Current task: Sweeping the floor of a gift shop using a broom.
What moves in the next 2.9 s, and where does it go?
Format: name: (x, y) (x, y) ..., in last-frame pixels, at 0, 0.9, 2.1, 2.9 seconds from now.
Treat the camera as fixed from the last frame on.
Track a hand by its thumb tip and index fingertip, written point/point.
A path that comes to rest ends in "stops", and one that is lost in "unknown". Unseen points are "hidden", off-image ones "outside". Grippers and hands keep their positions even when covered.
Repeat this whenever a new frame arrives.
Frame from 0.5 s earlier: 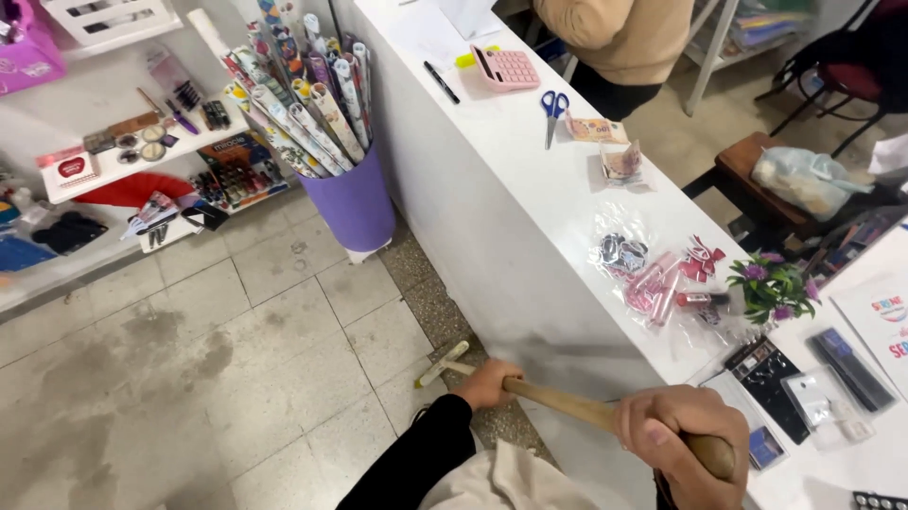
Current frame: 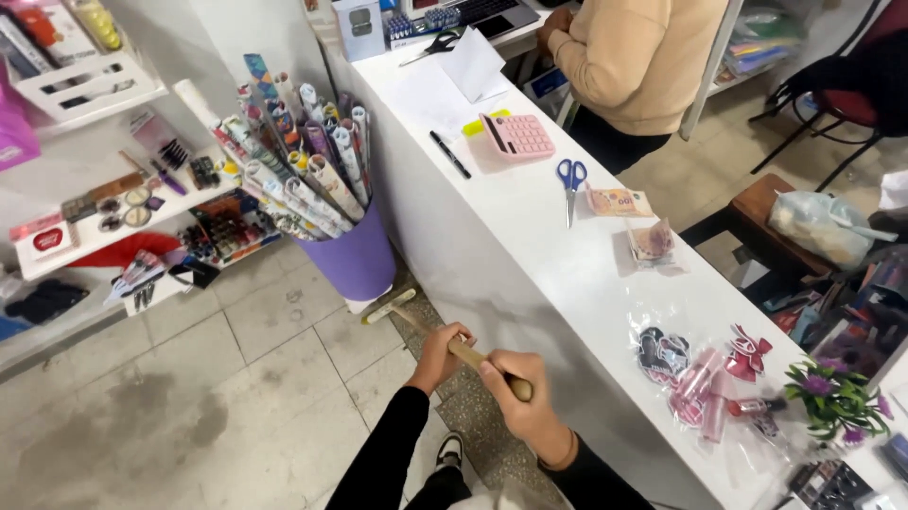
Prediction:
wooden-handled broom: (465, 353) (496, 290) (480, 298) (513, 344)
left hand: (479, 341)/(471, 346) (491, 301)/(492, 306) (475, 298)/(474, 299) (503, 367)/(503, 372)
right hand: (480, 362)/(503, 395) (528, 252)/(555, 288) (514, 276)/(547, 308) (555, 287)/(589, 318)

